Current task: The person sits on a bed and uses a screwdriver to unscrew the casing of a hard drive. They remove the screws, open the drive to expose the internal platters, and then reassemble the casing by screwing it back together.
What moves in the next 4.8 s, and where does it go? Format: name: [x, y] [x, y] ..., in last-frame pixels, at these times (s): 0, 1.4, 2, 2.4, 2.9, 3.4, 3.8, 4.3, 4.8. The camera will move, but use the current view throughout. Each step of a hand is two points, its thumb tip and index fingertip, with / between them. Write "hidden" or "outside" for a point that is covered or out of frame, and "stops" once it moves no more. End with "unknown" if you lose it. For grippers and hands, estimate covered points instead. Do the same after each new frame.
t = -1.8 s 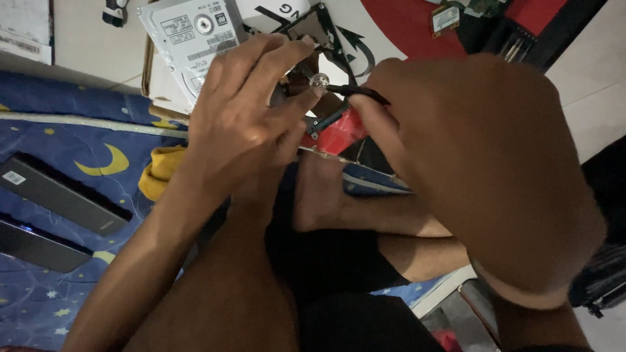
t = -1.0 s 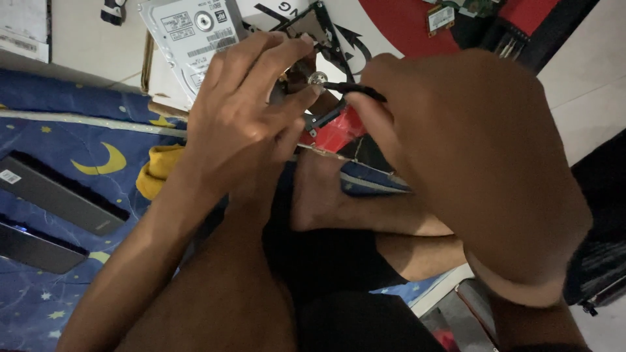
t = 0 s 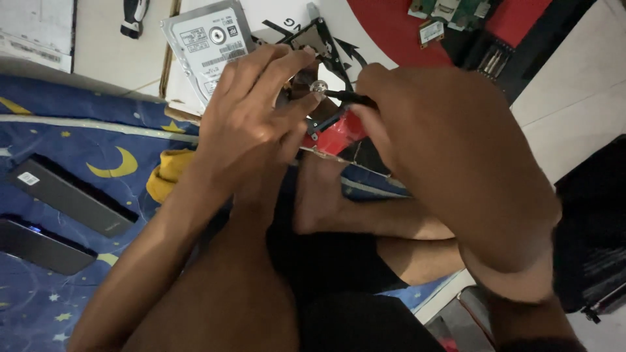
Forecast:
black precision screwdriver: [356, 98] [355, 101] [362, 96] [377, 89] [374, 92] [368, 94] [367, 94] [353, 95] [346, 95]
right hand: [362, 110]/[390, 121] [353, 106]/[376, 106] [363, 97]/[384, 111] [378, 95]/[381, 88] [367, 96]/[383, 111] [362, 97]/[397, 118] [361, 95]/[395, 114] [370, 97]/[389, 120] [356, 100]/[372, 104]

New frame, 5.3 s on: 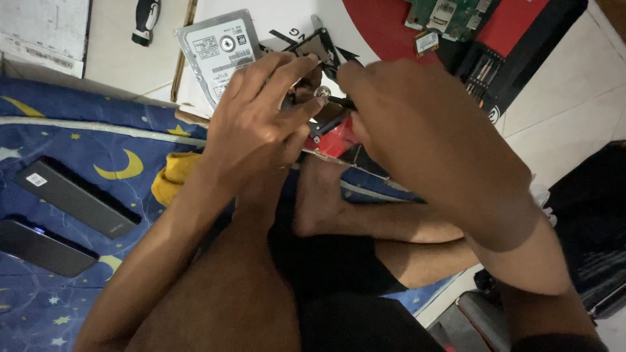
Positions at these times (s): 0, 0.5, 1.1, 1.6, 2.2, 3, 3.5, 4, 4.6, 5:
black precision screwdriver: [346, 103] [343, 104] [333, 102] [340, 105] [344, 102] [354, 105] [359, 107] stops
right hand: [367, 108]/[365, 107] [358, 112]/[365, 119] [359, 117]/[367, 145] [370, 117]/[359, 120] [355, 101]/[392, 136] [358, 109]/[376, 123] [357, 114]/[373, 111] [358, 113]/[377, 117] [358, 107]/[394, 130] [357, 107]/[389, 125]

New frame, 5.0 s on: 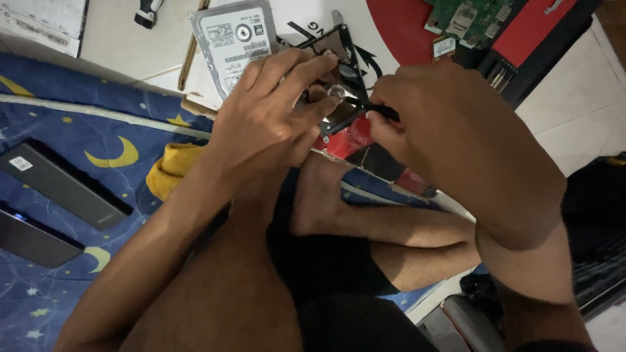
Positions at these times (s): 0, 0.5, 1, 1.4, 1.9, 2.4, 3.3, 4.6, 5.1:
black precision screwdriver: [379, 110] [382, 110] [382, 110] [382, 111] [382, 111] [381, 110] [381, 112] [369, 104] [365, 103]
right hand: [376, 109]/[407, 129] [384, 110]/[412, 130] [379, 111]/[408, 129] [379, 114]/[402, 129] [378, 112]/[401, 125] [383, 111]/[413, 132] [376, 112]/[404, 133] [366, 112]/[400, 131] [376, 113]/[383, 121]

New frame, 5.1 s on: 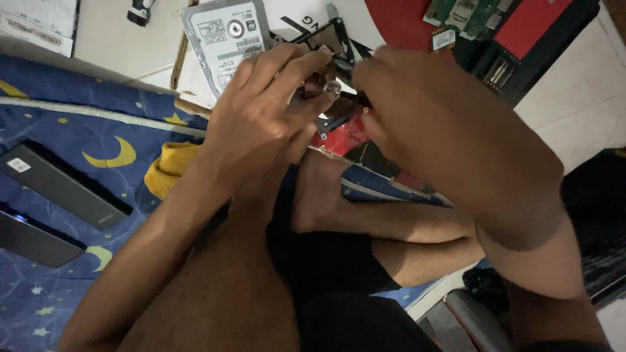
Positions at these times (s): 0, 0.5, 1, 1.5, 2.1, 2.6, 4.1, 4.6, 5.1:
left hand: [308, 108]/[330, 96] [315, 103]/[330, 97] [318, 102]/[328, 95] [317, 106]/[327, 97] [322, 102]/[322, 99] [313, 106]/[328, 96] [305, 108]/[327, 100] stops
right hand: [371, 109]/[379, 117] [410, 151]/[418, 149] [376, 106]/[383, 117] [406, 114]/[419, 149] [388, 103]/[402, 135] [389, 109]/[379, 121] [403, 139]/[419, 137] [400, 108]/[402, 137] [404, 133]/[414, 146]

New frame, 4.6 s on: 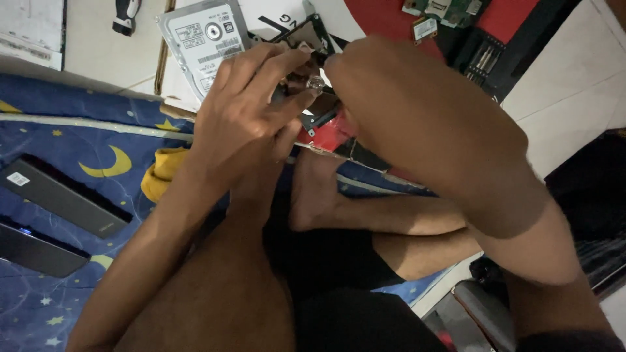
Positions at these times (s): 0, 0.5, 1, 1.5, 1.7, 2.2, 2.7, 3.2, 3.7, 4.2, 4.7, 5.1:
black precision screwdriver: [330, 91] [330, 90] [333, 90] [375, 96] [371, 104] [366, 96] [364, 105] [354, 107] [371, 90] [367, 104] [383, 97] [383, 97]
silver labeled hard drive cover: [204, 45] [204, 45] [204, 45] [204, 45] [204, 45] [204, 45] [204, 45] [204, 45] [204, 45] [200, 78] [202, 118] [208, 100]
yellow cloth: [161, 173] [161, 173] [161, 173] [161, 173] [161, 173] [161, 173] [161, 173] [161, 173] [161, 173] [161, 173] [161, 173] [221, 192]
left hand: [285, 102]/[309, 92] [290, 104]/[309, 90] [289, 106]/[308, 92] [290, 97]/[295, 69] [298, 103]/[298, 82] [310, 104]/[301, 75] [320, 112]/[308, 74] [330, 118]/[313, 87] [259, 123]/outside [240, 112]/[190, 20] [198, 79]/[192, 30] [209, 72]/[202, 45]
right hand: [380, 99]/[382, 128] [386, 123]/[393, 135] [349, 94]/[392, 121] [381, 106]/[378, 97] [375, 112]/[373, 103] [367, 103]/[365, 91] [348, 104]/[348, 80] [341, 109]/[343, 80] [371, 110]/[376, 83] [353, 123]/[369, 87] [284, 200]/[274, 182] [270, 206]/[265, 186]

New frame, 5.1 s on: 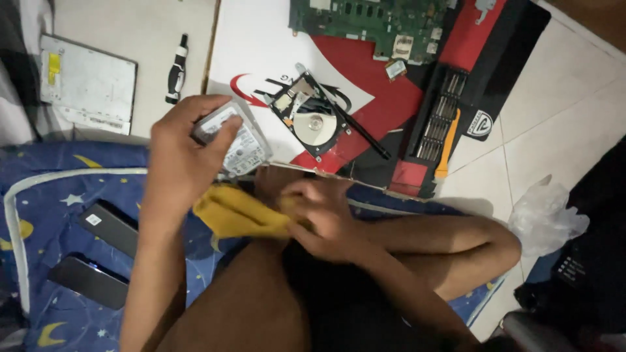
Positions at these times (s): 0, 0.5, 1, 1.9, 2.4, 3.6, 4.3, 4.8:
hard drive body with platter: [309, 115] [309, 115] [309, 115] [309, 115] [330, 124] [332, 115] [327, 110] [321, 116]
silver labeled hard drive cover: [235, 139] [259, 129] [257, 120] [312, 116] [303, 112] [341, 107] [332, 108] [322, 111]
yellow cloth: [246, 214] [342, 144] [327, 152] [320, 209] stops
left hand: [235, 120]/[231, 103] [288, 126]/[262, 87] [299, 162]/[261, 81] [296, 114]/[300, 77] [308, 104]/[308, 70] [343, 110]/[341, 100] [342, 97]/[346, 87] [325, 91]/[337, 85]
right hand: [287, 223]/[283, 208] [309, 152]/[309, 131] [335, 166]/[331, 148] [324, 167]/[356, 108] [314, 150]/[336, 109] [325, 157]/[347, 117] [341, 136]/[347, 129] [344, 127]/[348, 112]

